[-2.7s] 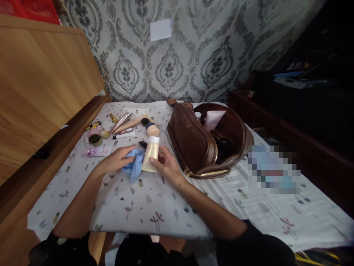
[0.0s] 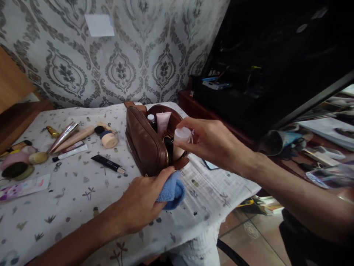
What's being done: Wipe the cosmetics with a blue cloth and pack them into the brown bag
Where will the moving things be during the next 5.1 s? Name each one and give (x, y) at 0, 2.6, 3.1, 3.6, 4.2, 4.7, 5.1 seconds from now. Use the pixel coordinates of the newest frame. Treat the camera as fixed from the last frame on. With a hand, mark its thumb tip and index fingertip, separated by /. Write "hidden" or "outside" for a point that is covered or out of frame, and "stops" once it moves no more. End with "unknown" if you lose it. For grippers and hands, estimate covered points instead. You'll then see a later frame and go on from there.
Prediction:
blue cloth: (171, 191) hidden (166, 172) (118, 168) (113, 171) (111, 174) (106, 174)
black tube with silver cap: (108, 164) (108, 164) (108, 164) (115, 164) (122, 164) (122, 165) (121, 167)
right hand: (177, 139)/(177, 133) (197, 170)/(183, 170) (197, 178)/(183, 171) (159, 203)/(142, 198) (122, 173)/(113, 164) (119, 164)/(116, 176) (117, 171)/(112, 168)

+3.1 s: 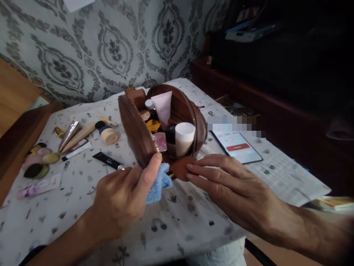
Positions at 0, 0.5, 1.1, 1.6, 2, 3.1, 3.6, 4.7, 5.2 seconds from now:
blue cloth: (158, 182) (116, 168) (113, 170) (112, 173) (106, 173) (95, 168) (90, 165) stops
black tube with silver cap: (108, 161) (115, 161) (123, 162) (122, 164) (122, 166) (114, 165) (111, 166) (105, 172) (108, 170)
left hand: (142, 179)/(164, 157) (110, 171)/(113, 162) (103, 174)/(111, 167) (110, 174)/(111, 169) (104, 172)/(107, 170) (87, 168)/(95, 165) (80, 171)/(90, 155) (83, 166)/(91, 157) unknown
right hand: (209, 187)/(186, 179) (154, 218)/(131, 213) (120, 174)/(110, 164) (110, 167)/(112, 178) (113, 172)/(110, 169) (114, 178)/(111, 166) (118, 179)/(107, 176) (139, 204)/(130, 187) unknown

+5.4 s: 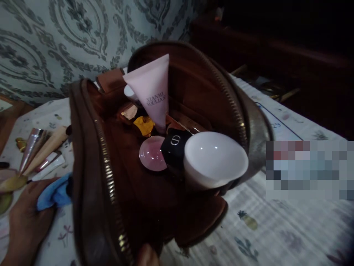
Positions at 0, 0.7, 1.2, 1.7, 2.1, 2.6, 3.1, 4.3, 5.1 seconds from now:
blue cloth: (59, 190) (61, 188) (54, 186) (68, 192) (58, 192) (57, 187) (75, 129) (32, 169) (75, 218)
black tube with silver cap: (83, 198) (79, 202) (44, 224) (44, 243) (35, 244) (43, 227) (39, 224) (17, 251) outside

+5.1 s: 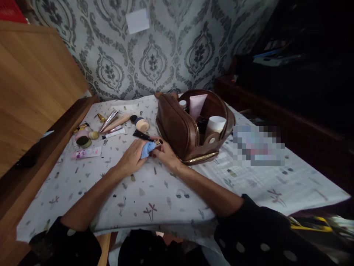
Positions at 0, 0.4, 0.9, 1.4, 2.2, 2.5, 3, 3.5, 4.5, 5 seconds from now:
blue cloth: (147, 149) (140, 149) (141, 149) (134, 159) (131, 148) (131, 152) (129, 150) (128, 150) (137, 168) (134, 173)
beige concealer with metallic cap: (157, 144) (150, 146) (147, 154) (148, 143) (144, 151) (143, 147) (147, 148) (146, 153) (144, 150) (149, 155)
left hand: (149, 154)/(153, 146) (146, 153)/(140, 150) (143, 149)/(144, 147) (139, 156)/(141, 153) (130, 140)/(134, 132) (131, 141)/(131, 143) (128, 139)/(128, 139) (127, 139)/(128, 138) (145, 158)/(142, 161) (143, 169)/(148, 168)
right hand: (151, 150)/(148, 139) (146, 149)/(143, 141) (145, 143)/(145, 151) (139, 157)/(143, 150) (139, 158)/(138, 149) (144, 149)/(142, 150) (146, 153)/(147, 143) (142, 149)/(146, 154) (143, 148)/(143, 149) (150, 146)/(156, 136)

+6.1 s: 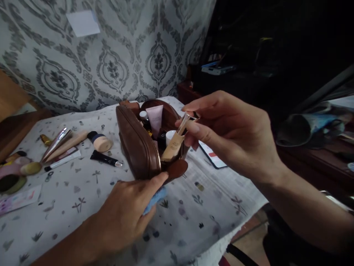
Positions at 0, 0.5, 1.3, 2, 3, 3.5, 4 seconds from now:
beige concealer with metallic cap: (176, 140) (164, 141) (162, 147) (161, 146) hidden hidden hidden
left hand: (150, 196)/(168, 176) (154, 194)/(170, 176) (145, 195)/(167, 175) (142, 189)/(164, 167) (144, 179)/(158, 168) (140, 182)/(156, 167) (136, 184)/(156, 167)
right hand: (182, 128)/(186, 118) (162, 144)/(160, 143) (165, 134)/(164, 139) (168, 135)/(163, 134) unknown

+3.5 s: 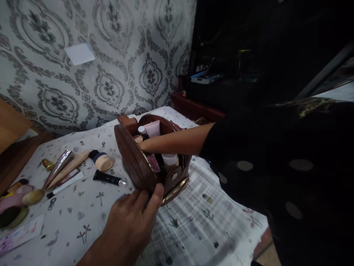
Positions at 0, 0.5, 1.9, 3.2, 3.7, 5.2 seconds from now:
blue cloth: hidden hidden (142, 192) (142, 195) (142, 193) (69, 192)
beige concealer with metallic cap: hidden hidden (149, 133) (158, 145) (160, 144) (154, 146)
left hand: (145, 204)/(159, 186) (140, 206)/(159, 186) (134, 188)/(146, 166) (134, 188)/(146, 166) (134, 188)/(147, 165) (48, 190)/(49, 176)

